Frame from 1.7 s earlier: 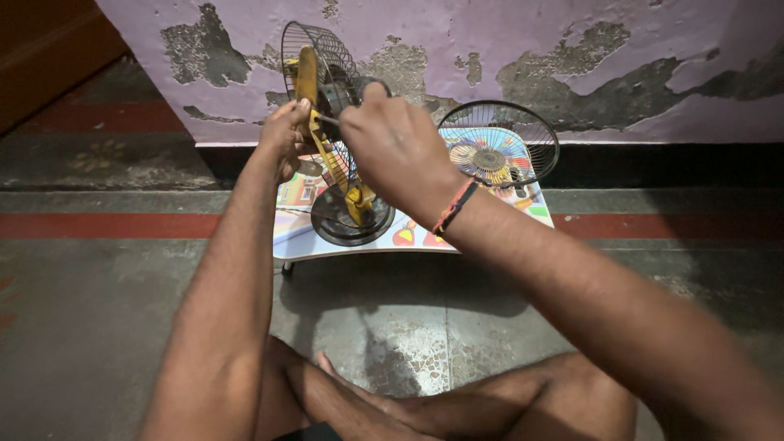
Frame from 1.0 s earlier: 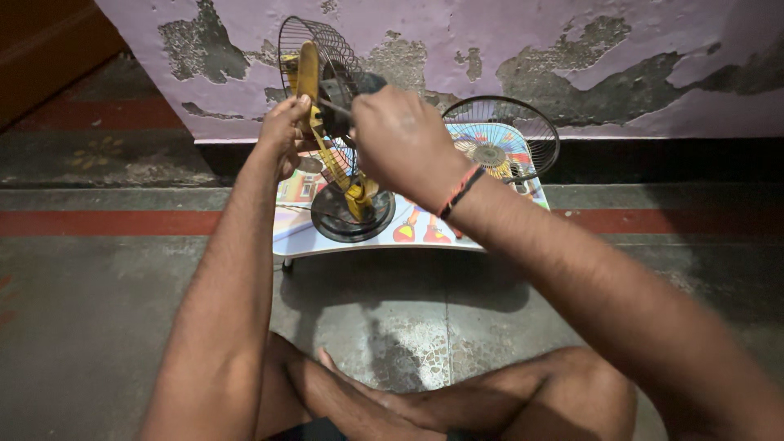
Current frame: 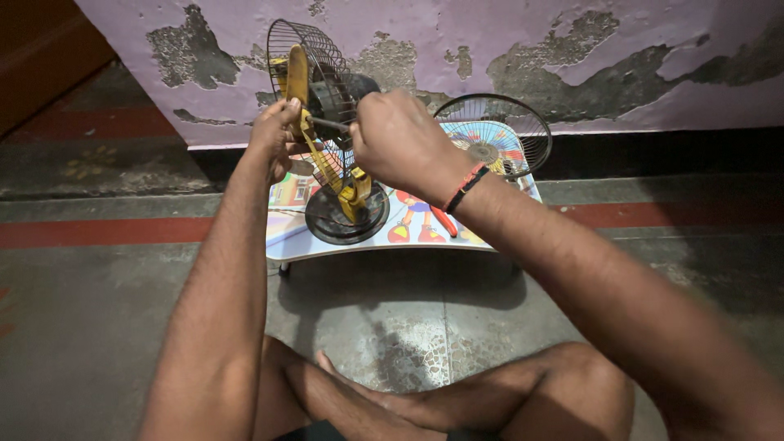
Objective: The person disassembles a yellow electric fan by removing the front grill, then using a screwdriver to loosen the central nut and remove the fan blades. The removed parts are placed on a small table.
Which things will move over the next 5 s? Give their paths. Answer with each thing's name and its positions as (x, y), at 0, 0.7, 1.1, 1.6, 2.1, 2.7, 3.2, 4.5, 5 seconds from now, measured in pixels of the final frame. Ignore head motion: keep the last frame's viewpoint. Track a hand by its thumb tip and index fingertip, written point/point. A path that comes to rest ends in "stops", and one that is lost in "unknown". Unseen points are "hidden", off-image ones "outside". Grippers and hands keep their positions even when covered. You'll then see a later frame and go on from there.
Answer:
right hand: (354, 124)/(375, 135) (350, 148)/(356, 141) (347, 145)/(361, 145) (354, 151)/(359, 149) (364, 158)/(359, 138) (355, 161)/(355, 139) (362, 159)/(355, 131) (348, 146)/(343, 136) (351, 149)/(357, 153)

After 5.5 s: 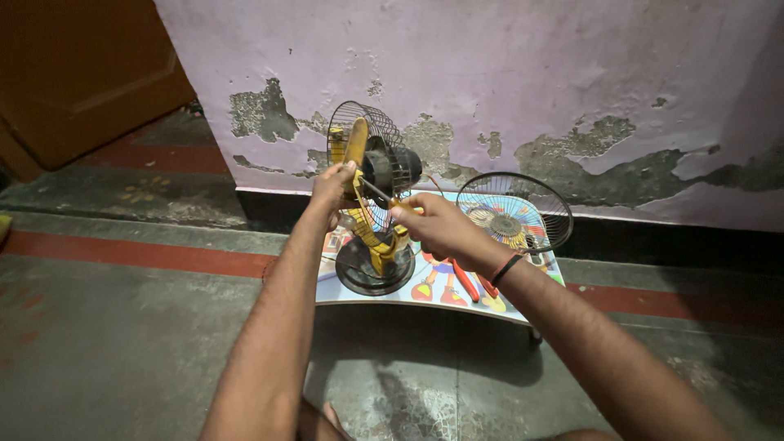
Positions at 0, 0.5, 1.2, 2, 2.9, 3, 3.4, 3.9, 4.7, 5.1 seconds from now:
orange-handled screwdriver: (393, 203) (402, 183) (391, 192) (397, 193) (399, 195) (397, 196) (405, 195) (402, 189) (403, 187) (398, 193)
right hand: (401, 216)/(403, 214) (411, 187)/(411, 184) (410, 203)/(410, 198) (415, 207)/(417, 200) (413, 202)/(422, 205) (414, 203)/(421, 204) (414, 205)/(421, 196) (423, 200)/(420, 196) (414, 195)/(412, 188) (413, 203)/(415, 195)

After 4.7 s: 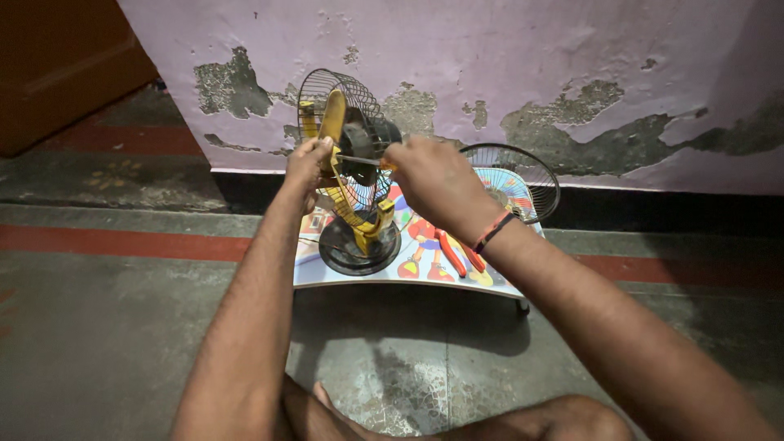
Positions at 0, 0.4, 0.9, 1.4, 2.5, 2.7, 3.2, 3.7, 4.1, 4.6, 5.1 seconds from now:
orange-handled screwdriver: (382, 163) (377, 170) (381, 173) (393, 181) (385, 171) (385, 171) (383, 170) (385, 179) (384, 173) stops
right hand: (394, 172)/(392, 164) (393, 180)/(395, 171) (402, 188)/(400, 179) (400, 194)/(403, 182) (390, 178)/(388, 170) (390, 179)/(388, 171) (388, 173)/(385, 171) (389, 186)/(389, 179) (391, 180)/(388, 178) (397, 182)/(393, 178) (391, 176)/(395, 171)

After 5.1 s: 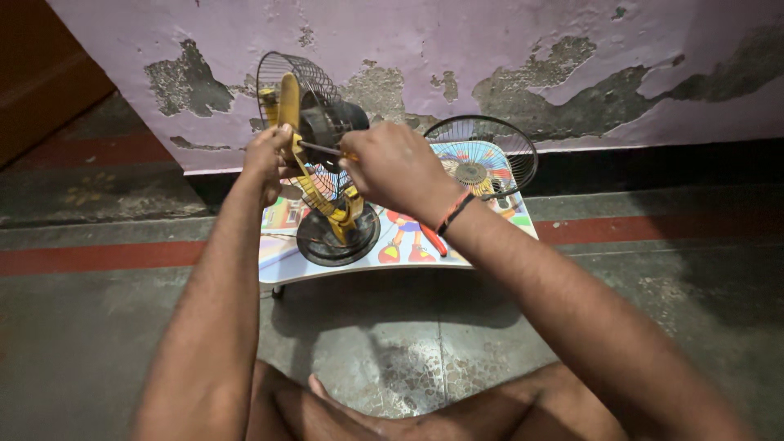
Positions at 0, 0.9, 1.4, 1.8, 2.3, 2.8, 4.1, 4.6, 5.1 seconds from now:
orange-handled screwdriver: (343, 154) (361, 177) (357, 173) (352, 163) (345, 156) stops
right hand: (347, 161)/(351, 155) (369, 180)/(383, 175) (359, 176)/(372, 177) (357, 165)/(371, 159) (347, 162)/(366, 149) (352, 157)/(365, 150) (352, 166)/(368, 161) (354, 166)/(367, 160) (357, 166)/(358, 155)

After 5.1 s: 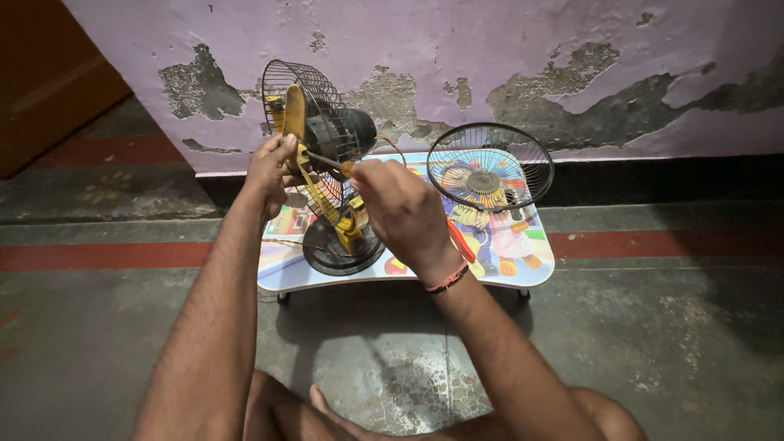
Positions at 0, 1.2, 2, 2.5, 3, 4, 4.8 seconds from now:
right hand: (355, 181)/(356, 170) (353, 183)/(370, 170) (353, 168)/(366, 160) (352, 173)/(368, 162) (356, 172)/(370, 163) (351, 165)/(366, 156) (356, 176)/(370, 158)

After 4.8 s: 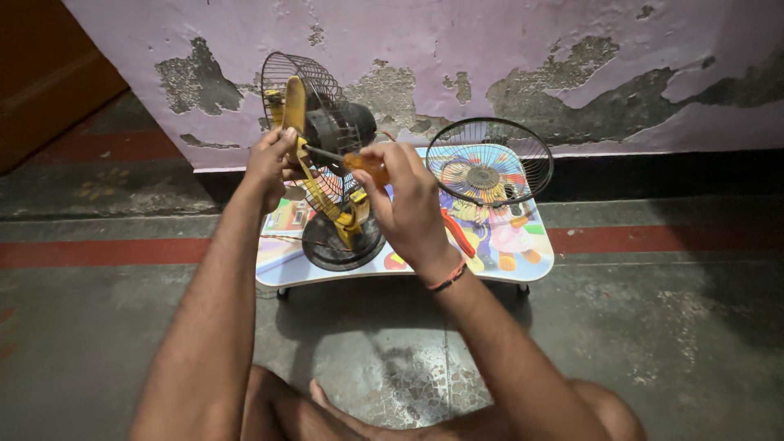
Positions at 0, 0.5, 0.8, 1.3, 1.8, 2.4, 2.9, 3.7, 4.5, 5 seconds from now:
orange-handled screwdriver: (348, 160) (352, 173) (351, 170) (351, 166) (372, 160) (284, 172) (255, 154) (257, 154) (263, 172) (265, 182)
left hand: (294, 131)/(300, 136) (297, 136)/(302, 134) (295, 134)/(303, 133) (297, 132)/(305, 131) (320, 164)/(303, 133) (307, 168)/(306, 126) stops
right hand: (355, 172)/(368, 153) (360, 185)/(370, 167) (363, 179)/(376, 165) (362, 178)/(371, 163) (398, 163)/(411, 143) (304, 189)/(306, 171) (266, 165)/(262, 150) (266, 164)/(269, 148) (263, 197)/(274, 171) (268, 210)/(275, 190)

